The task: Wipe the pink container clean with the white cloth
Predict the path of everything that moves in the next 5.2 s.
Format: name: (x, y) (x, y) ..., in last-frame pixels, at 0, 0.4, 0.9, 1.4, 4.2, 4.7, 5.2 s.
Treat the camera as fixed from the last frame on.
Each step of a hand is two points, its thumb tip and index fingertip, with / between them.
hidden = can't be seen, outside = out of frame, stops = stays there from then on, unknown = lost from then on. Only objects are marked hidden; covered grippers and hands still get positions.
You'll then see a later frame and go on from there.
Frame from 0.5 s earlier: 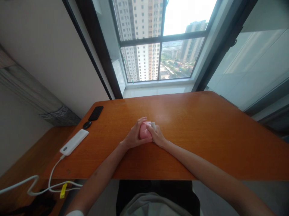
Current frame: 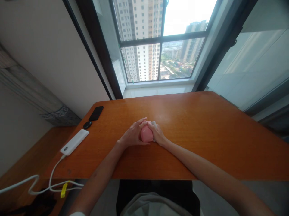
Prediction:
left hand: (150, 145)/(148, 121) (151, 143)/(149, 122) (149, 134)/(147, 122) (150, 143)/(147, 121) unknown

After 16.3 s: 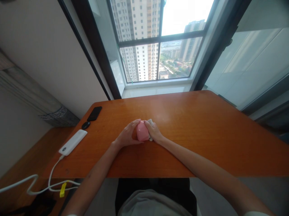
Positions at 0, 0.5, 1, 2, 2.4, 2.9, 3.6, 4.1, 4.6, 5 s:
white cloth: (150, 122) (150, 123) (149, 129) (149, 126) (150, 124) (150, 126) stops
right hand: (143, 120)/(145, 128) (143, 121)/(145, 129) (136, 137)/(141, 134) (136, 130)/(138, 129) (139, 126)/(142, 127) (140, 126)/(141, 128) (141, 125)/(141, 129) (143, 123)/(145, 129) (141, 128)/(142, 131) (141, 127)/(143, 132)

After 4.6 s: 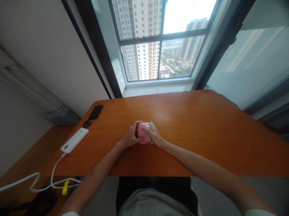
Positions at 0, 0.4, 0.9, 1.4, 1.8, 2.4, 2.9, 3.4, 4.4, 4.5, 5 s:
left hand: (145, 138)/(143, 123) (144, 146)/(142, 120) (145, 147)/(144, 123) (147, 142)/(144, 122) (145, 139)/(144, 121) (144, 149)/(144, 123) (146, 146)/(145, 124) (147, 146)/(145, 122) (145, 140)/(144, 122) stops
right hand: (142, 127)/(144, 130) (142, 126)/(145, 131) (144, 124)/(143, 128) (146, 123)/(147, 130) (145, 124)/(146, 130) (145, 123)/(144, 129) (146, 122)/(147, 128) (147, 122)/(148, 128) (145, 123)/(145, 129) stops

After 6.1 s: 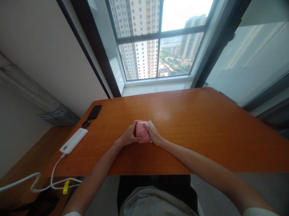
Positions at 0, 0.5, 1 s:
left hand: (144, 139)/(142, 123) (143, 139)/(141, 119) (144, 146)/(143, 121)

